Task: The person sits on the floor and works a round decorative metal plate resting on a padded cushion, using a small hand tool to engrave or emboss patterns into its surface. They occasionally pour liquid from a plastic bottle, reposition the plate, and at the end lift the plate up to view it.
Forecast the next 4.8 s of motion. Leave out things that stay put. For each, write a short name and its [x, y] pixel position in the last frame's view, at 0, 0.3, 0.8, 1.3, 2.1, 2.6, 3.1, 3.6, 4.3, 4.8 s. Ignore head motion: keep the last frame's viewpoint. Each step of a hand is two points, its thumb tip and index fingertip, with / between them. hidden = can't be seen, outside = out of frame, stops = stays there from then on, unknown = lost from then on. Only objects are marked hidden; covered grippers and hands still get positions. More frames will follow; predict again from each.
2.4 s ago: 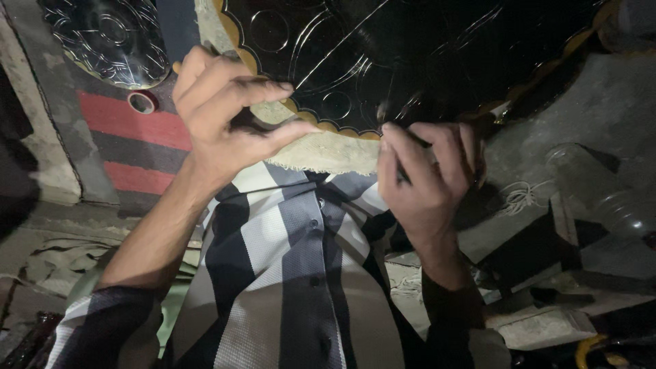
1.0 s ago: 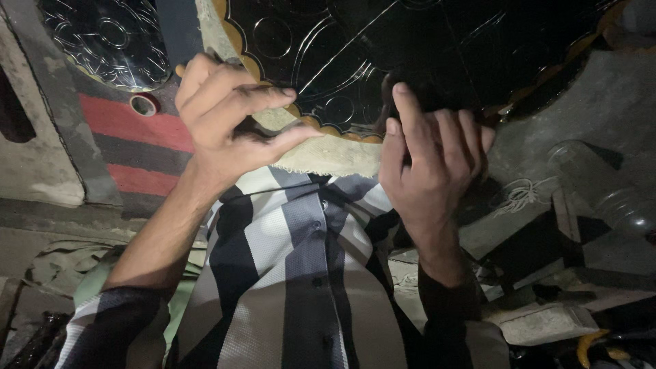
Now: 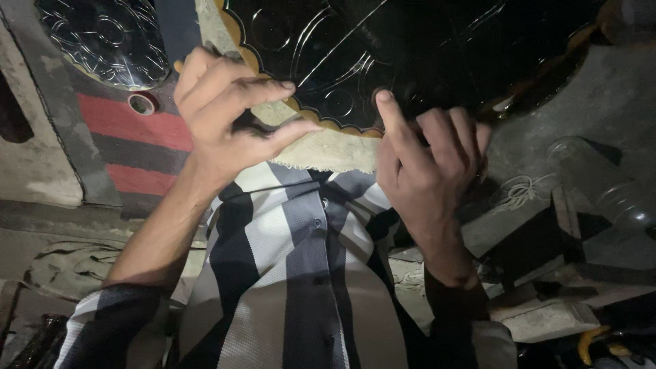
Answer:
small metal engraving tool: hidden hidden [383, 202] [305, 202] [385, 166] stops
left hand: [312, 126]/[282, 88] [311, 125]/[280, 89] [276, 205]/[252, 156] [241, 270]/[264, 207] [296, 181]/[292, 164] [305, 189]/[305, 167] [308, 192]/[297, 169] [307, 195]/[294, 168] [312, 189]/[297, 165] [307, 194]/[298, 167]
right hand: [394, 123]/[385, 94] [394, 128]/[390, 109] [352, 182]/[362, 182] [313, 206]/[312, 199] [385, 160]/[390, 169] [381, 157]/[388, 167] stops

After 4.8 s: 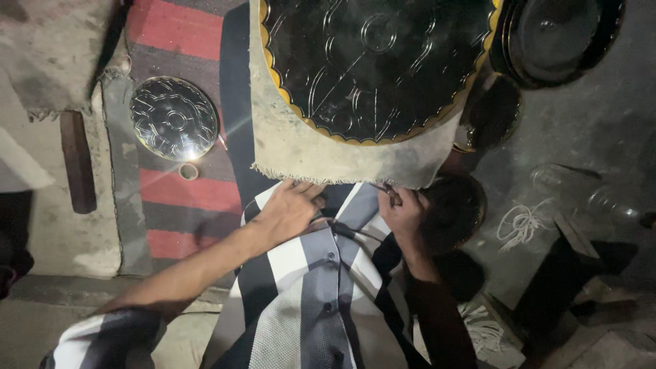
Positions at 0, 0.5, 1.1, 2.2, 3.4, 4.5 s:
large black engraved plate with yellow scalloped rim: [378, 37] [378, 37] [378, 37] [382, 20] [380, 38] [394, 2]
left hand: [327, 226]/[317, 205] [322, 228]/[313, 213] [325, 239]/[306, 226] [290, 222]/[248, 164] [289, 222]/[251, 170] [271, 164]/[247, 117]
right hand: [385, 186]/[392, 193] [385, 186]/[393, 192] [432, 202]/[437, 222] [461, 104]/[466, 111] [454, 123]/[458, 117] [555, 131]/[538, 165]

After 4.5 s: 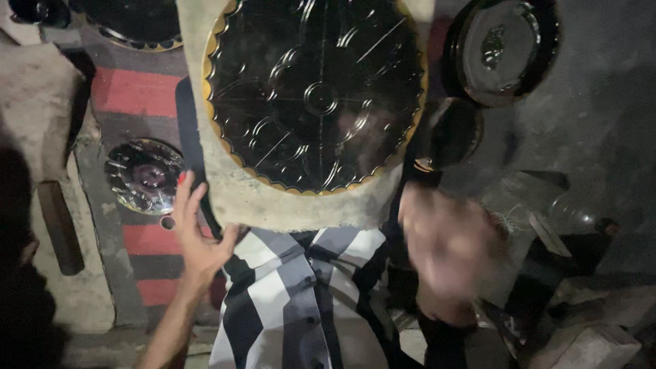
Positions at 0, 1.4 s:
large black engraved plate with yellow scalloped rim: [318, 92] [556, 76]
left hand: [238, 221]/[209, 185] [251, 131]/[206, 83]
right hand: [468, 199]/[460, 226] [587, 129]/[579, 124]

